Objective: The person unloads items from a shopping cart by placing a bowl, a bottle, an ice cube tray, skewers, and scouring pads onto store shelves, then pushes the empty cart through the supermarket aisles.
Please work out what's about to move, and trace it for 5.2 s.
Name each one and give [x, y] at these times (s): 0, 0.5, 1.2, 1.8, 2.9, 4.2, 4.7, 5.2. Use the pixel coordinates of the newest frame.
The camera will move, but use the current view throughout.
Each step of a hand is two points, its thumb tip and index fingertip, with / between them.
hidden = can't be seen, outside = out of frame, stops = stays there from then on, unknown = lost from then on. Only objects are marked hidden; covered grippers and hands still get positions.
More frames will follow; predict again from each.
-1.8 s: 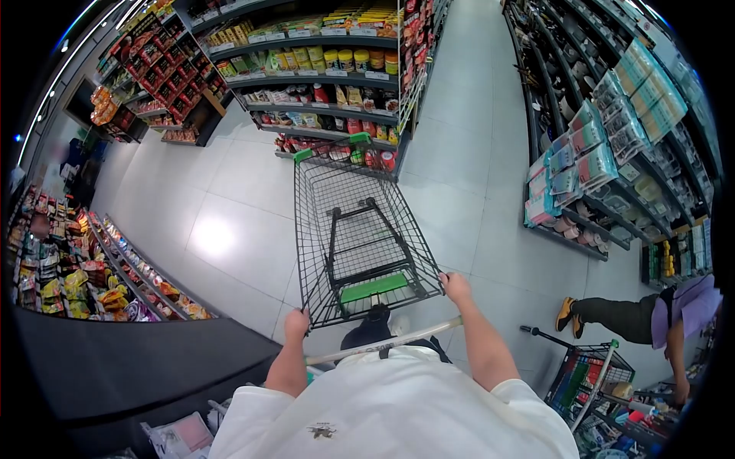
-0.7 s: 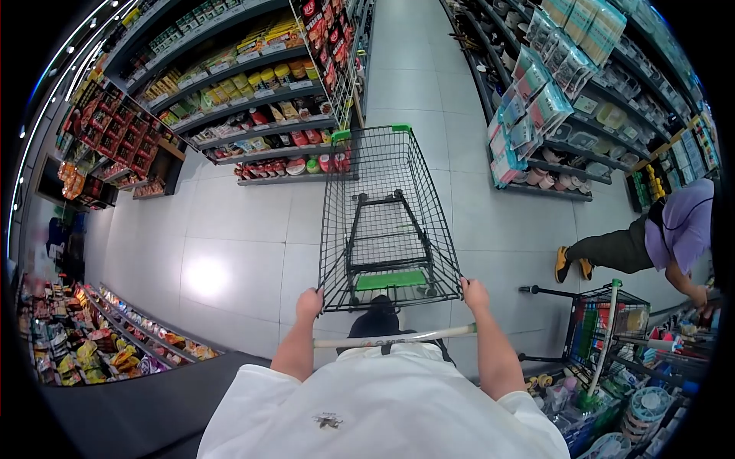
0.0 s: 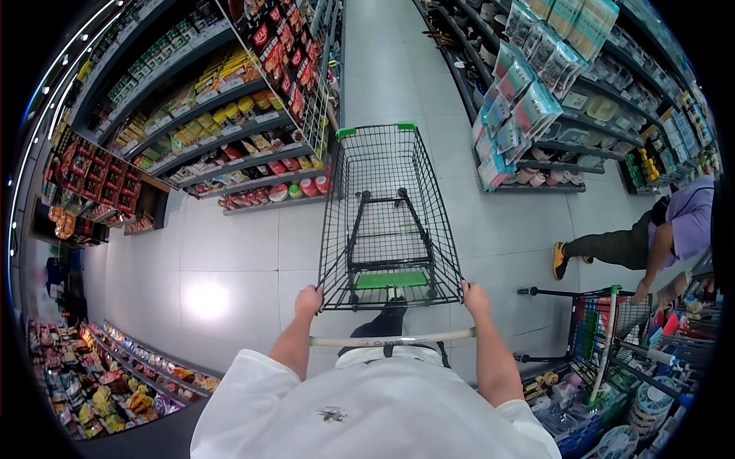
black wire shopping cart with green trim: [386, 231] [390, 199] [397, 177] [405, 154] [413, 114] [397, 75] [399, 66] [400, 54]
left hand: [321, 288]/[316, 295] [325, 253]/[319, 261] [332, 231]/[327, 239] [345, 206]/[339, 215] [363, 164]/[357, 170] [353, 110]/[349, 115] [356, 97]/[351, 102] [365, 83]/[360, 88]
right hand: [463, 281]/[467, 290] [466, 253]/[471, 264] [471, 232]/[474, 244] [477, 201]/[482, 214] [481, 147]/[487, 157] [461, 101]/[468, 110] [459, 90]/[465, 99] [458, 73]/[464, 80]

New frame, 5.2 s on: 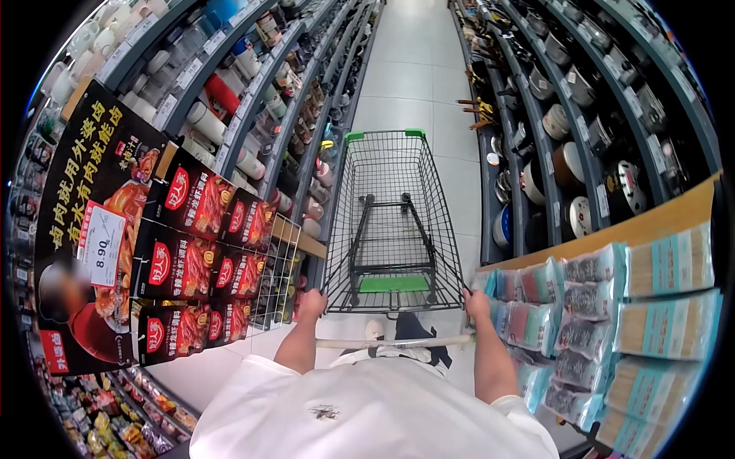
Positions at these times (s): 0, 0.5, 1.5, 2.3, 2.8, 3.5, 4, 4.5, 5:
black wire shopping cart with green trim: [390, 234] [398, 217] [393, 187] [384, 150] [378, 135] [380, 112] [379, 93] [377, 81] [376, 80]
left hand: [325, 294]/[319, 295] [335, 280]/[329, 282] [333, 244]/[327, 247] [329, 199]/[323, 206] [326, 179]/[320, 186] [329, 152]/[323, 159] [330, 124]/[324, 128] [324, 120]/[319, 124] [314, 117]/[318, 125]
right hand: [464, 290]/[469, 297] [473, 266]/[478, 274] [468, 230]/[473, 240] [457, 191]/[461, 203] [451, 173]/[457, 185] [448, 145]/[453, 157] [442, 122]/[448, 133] [439, 106]/[446, 117] [436, 104]/[443, 114]

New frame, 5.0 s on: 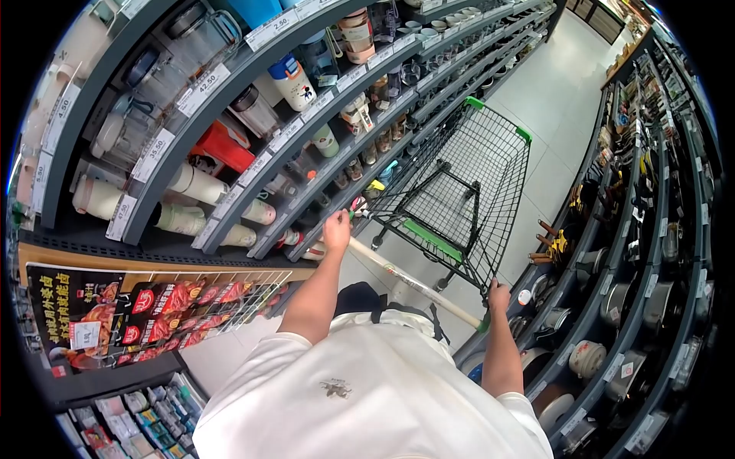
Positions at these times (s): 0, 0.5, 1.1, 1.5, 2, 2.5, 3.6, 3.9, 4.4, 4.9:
black wire shopping cart with green trim: [454, 202] [445, 204] [431, 208] [429, 211] [428, 213] [430, 212] [433, 205] stops
left hand: [346, 211]/[347, 218] [337, 209]/[341, 216] [328, 218]/[329, 226] [326, 217]/[326, 227] [326, 222]/[326, 232] [326, 224]/[323, 230] [332, 220]/[333, 230] stops
right hand: [494, 277]/[491, 289] [465, 276]/[474, 271] [436, 266]/[439, 273] [434, 265]/[435, 275] [433, 268]/[437, 278] [427, 267]/[430, 279] [437, 264]/[439, 273] [439, 263]/[442, 272] stops

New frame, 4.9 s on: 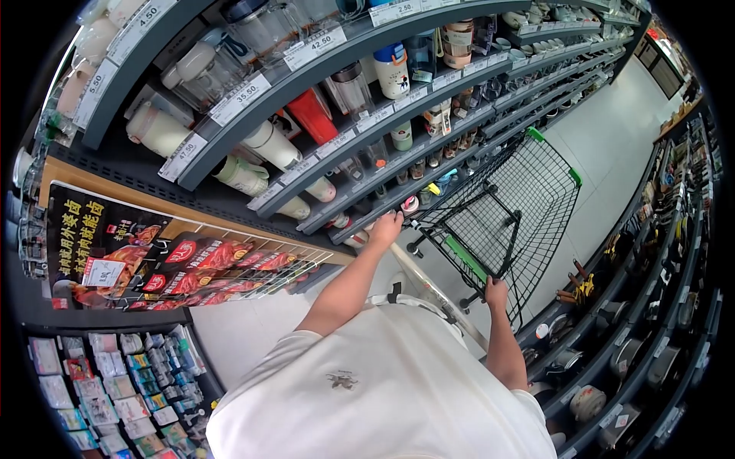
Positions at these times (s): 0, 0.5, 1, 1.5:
left hand: [401, 212]/[395, 225] [401, 212]/[396, 223] [402, 213]/[398, 225] [335, 197]/[316, 191]

